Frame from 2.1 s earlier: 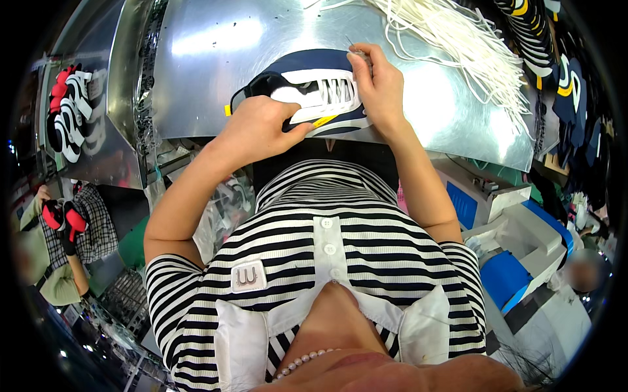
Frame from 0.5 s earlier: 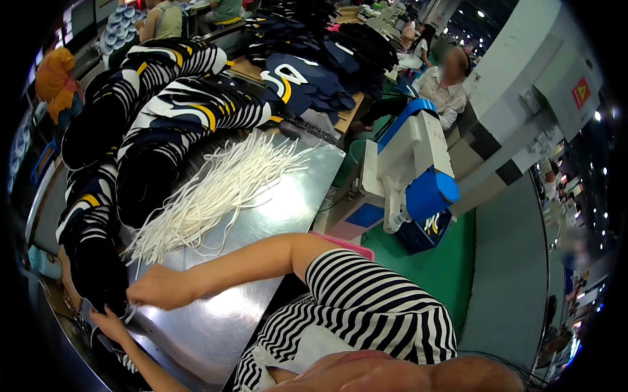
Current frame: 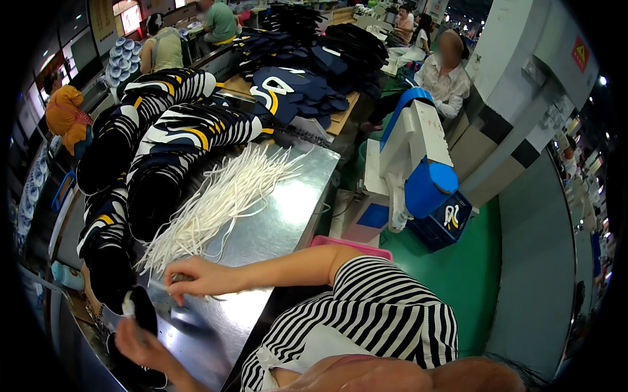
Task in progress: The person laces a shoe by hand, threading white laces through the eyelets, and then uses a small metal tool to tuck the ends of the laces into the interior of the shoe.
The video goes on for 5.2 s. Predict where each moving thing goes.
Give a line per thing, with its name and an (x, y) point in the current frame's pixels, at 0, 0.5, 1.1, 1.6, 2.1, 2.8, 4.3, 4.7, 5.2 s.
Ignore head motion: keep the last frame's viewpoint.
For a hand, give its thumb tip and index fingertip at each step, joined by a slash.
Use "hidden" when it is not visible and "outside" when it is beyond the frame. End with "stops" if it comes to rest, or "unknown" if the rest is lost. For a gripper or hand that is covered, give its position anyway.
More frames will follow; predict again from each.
navy, white and yellow shoe upper: (142, 312) (198, 317) (217, 336) (192, 311) (194, 310) (193, 307) (187, 323) (193, 329) (193, 322)
white shoelace: hidden hidden (245, 318) (243, 317) (240, 316) (231, 317) (246, 329) (240, 331) (244, 324)
small metal lacing tool: (179, 278) (218, 302) hidden hidden (212, 286) hidden hidden hidden hidden
left hand: (137, 328)/(128, 319) (175, 321)/(167, 321) (189, 313)/(210, 317) (187, 311)/(201, 301) (197, 300)/(202, 295) (200, 300)/(199, 297) (186, 317)/(196, 319) (199, 329)/(197, 323) (200, 321)/(194, 315)
right hand: (174, 294)/(176, 293) (217, 318)/(217, 320) (202, 305)/(203, 302) (203, 299)/(202, 302) (208, 296)/(211, 298) (210, 292)/(209, 289) (203, 305)/(196, 281) (205, 312)/(197, 291) (197, 289)/(194, 279)

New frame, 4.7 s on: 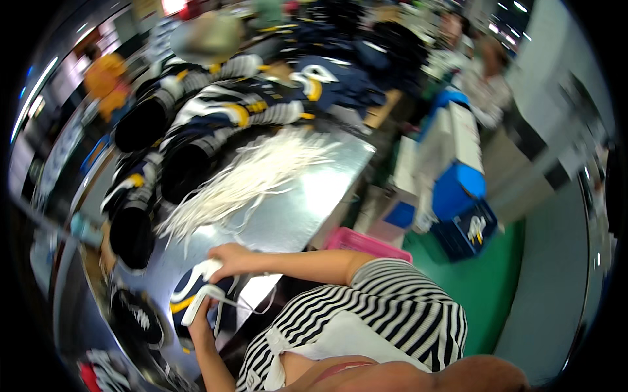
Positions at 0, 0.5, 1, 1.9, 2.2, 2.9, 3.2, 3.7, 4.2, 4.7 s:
navy, white and yellow shoe upper: (199, 297) (201, 290) (187, 271) (160, 286) (208, 289) (206, 292) (208, 291) (207, 289) (211, 291) (204, 281)
white shoelace: (245, 307) (251, 301) (240, 286) (230, 266) (224, 277) (217, 269) (219, 272) (218, 271) (220, 268) (244, 282)
small metal lacing tool: hidden hidden hidden hidden (233, 254) (218, 259) hidden hidden hidden (227, 223)
left hand: (205, 298)/(205, 292) (208, 290)/(204, 284) (210, 280)/(205, 279) (161, 285)/(155, 277) (219, 295)/(213, 289) (218, 277)/(218, 280) (216, 276)/(215, 280) (217, 276)/(215, 281) (227, 284)/(222, 275) (225, 292)/(223, 286)
right hand: (215, 282)/(212, 260) (212, 259)/(211, 249) (205, 258)/(211, 260) (314, 287)/(313, 281) (227, 265)/(226, 265) (213, 268)/(211, 259) (232, 276)/(232, 272) (233, 276)/(234, 273) (228, 276)/(228, 267) (221, 235)/(226, 232)

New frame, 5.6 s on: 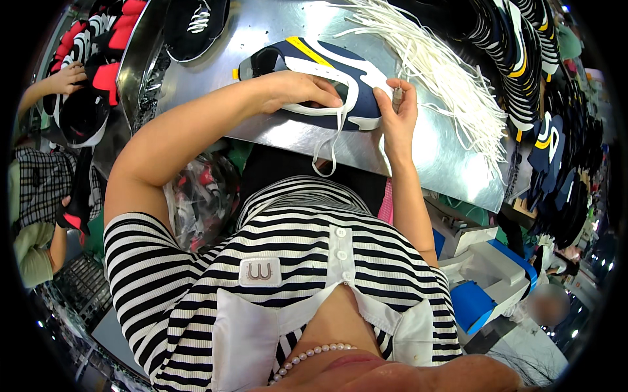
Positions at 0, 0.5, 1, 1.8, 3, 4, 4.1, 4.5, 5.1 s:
navy, white and yellow shoe upper: (319, 81) (316, 89) (325, 94) (342, 91) (308, 94) (313, 98) (311, 94) (310, 93) (307, 99)
white shoelace: (334, 142) (334, 141) (338, 135) (372, 114) (339, 100) (340, 125) (348, 116) (340, 111) (336, 104)
small metal lacing tool: (397, 95) (390, 103) (393, 108) (414, 108) (347, 99) (346, 80) (346, 78) (346, 71) (351, 62)
left hand: (342, 105)/(336, 107) (322, 94)/(322, 92) (287, 65)/(288, 60) (348, 77)/(348, 70) (327, 98)/(324, 94) (322, 99)/(320, 107) (318, 91)/(314, 99) (327, 100)/(327, 89) (312, 124)/(312, 119)
right hand: (374, 91)/(387, 84) (374, 95)/(378, 93) (374, 100)/(381, 96) (396, 101)/(395, 94) (331, 102)/(346, 88) (344, 104)/(348, 102) (355, 90)/(354, 87) (346, 74)/(347, 73) (355, 71)/(353, 67)

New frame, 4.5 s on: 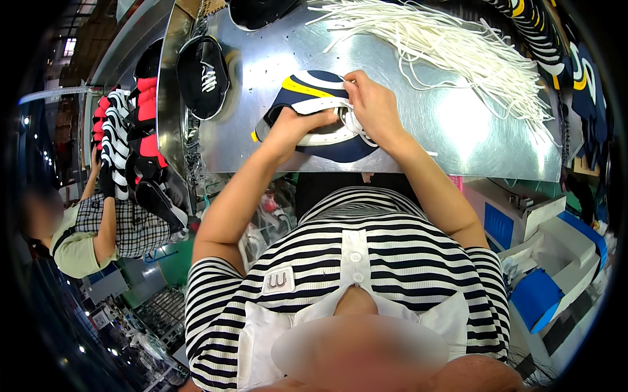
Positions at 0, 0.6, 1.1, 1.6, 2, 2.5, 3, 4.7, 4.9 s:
navy, white and yellow shoe upper: (319, 115) (316, 122) (322, 119) (323, 116) (327, 118) (327, 122) (327, 129) (326, 122) (319, 121)
white shoelace: (353, 122) (342, 118) (344, 115) (347, 111) (329, 124) (338, 133) (351, 124) (347, 120) (340, 120)
small metal lacing tool: (345, 81) (347, 70) (345, 87) (343, 106) (342, 123) (353, 120) (367, 94) (374, 100) (374, 97)
left hand: (334, 117)/(334, 105) (327, 144)/(324, 140) (330, 135)/(318, 125) (334, 141)/(329, 130) (334, 142)/(328, 137) (333, 148)/(328, 143) (339, 151)/(330, 115) (325, 112)/(320, 91) (308, 119)/(308, 98)
right hand: (345, 85)/(348, 83) (353, 78)/(352, 74) (351, 141)/(353, 134) (339, 130)/(345, 125) (333, 126)/(328, 122) (343, 130)/(339, 121) (350, 100)/(347, 88) (367, 102)/(373, 92) (363, 109)/(372, 98)

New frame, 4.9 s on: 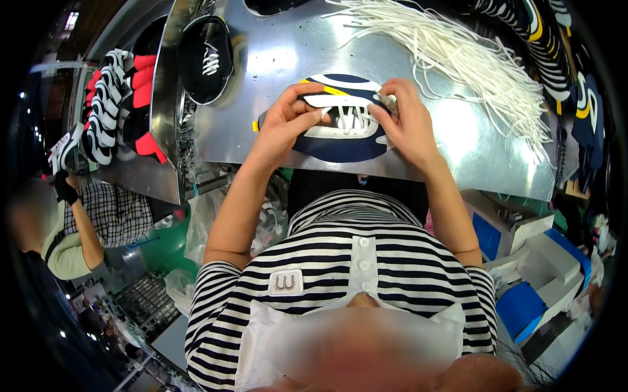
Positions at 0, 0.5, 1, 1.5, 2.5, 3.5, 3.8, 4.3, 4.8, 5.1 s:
navy, white and yellow shoe upper: (329, 118) (334, 107) (339, 85) (331, 93) (325, 107) (328, 113) (329, 108) (332, 116) (316, 123) (337, 129)
white shoelace: (351, 120) (359, 118) (375, 85) (354, 99) (350, 107) (357, 104) (359, 117) (368, 128) (358, 141) (384, 117)
small metal lacing tool: (388, 101) (364, 174) hidden hidden (373, 129) hidden hidden hidden hidden (530, 44)
left hand: (319, 114)/(320, 92) (342, 117)/(341, 105) (355, 119)/(352, 117) (341, 112)/(340, 105) (345, 121)/(332, 110) (354, 137)/(350, 128) (350, 133)/(344, 125) (352, 136)/(347, 128) (340, 146)/(338, 140) (345, 152)/(344, 144)
right hand: (375, 112)/(385, 101) (374, 173)/(365, 166) (373, 115)/(371, 125) (364, 146)/(362, 144) (363, 129)/(369, 121) (365, 121)/(370, 114) (418, 109)/(417, 102) (363, 118)/(363, 111) (357, 99)/(358, 94) (498, 29)/(500, 10)

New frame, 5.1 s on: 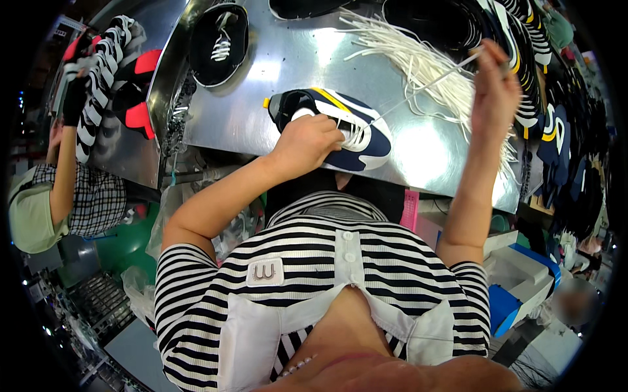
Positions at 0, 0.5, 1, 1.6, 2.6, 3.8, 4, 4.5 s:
navy, white and yellow shoe upper: (332, 128) (317, 121) (310, 123) (309, 122) (309, 121) (318, 115) (325, 104) (324, 108)
white shoelace: (378, 119) (334, 124) (326, 122) (331, 125) (328, 123) (330, 114) (339, 108) (337, 108)
small metal lacing tool: (500, 67) (367, 115) (342, 98) (354, 119) (345, 103) (350, 127) (348, 130) (343, 137)
left hand: (337, 149)/(337, 142) (324, 140)/(324, 110) (321, 115)/(309, 93) (321, 118)/(309, 96) (317, 117)/(296, 78) (320, 96)/(316, 78) (328, 87)/(327, 72) (314, 104)/(310, 82)
right hand: (477, 55)/(480, 42) (352, 116)/(348, 112) (328, 104)/(327, 100) (344, 119)/(346, 114) (337, 105)/(339, 95) (331, 131)/(329, 127) (332, 135)/(330, 129) (326, 141)/(323, 135)

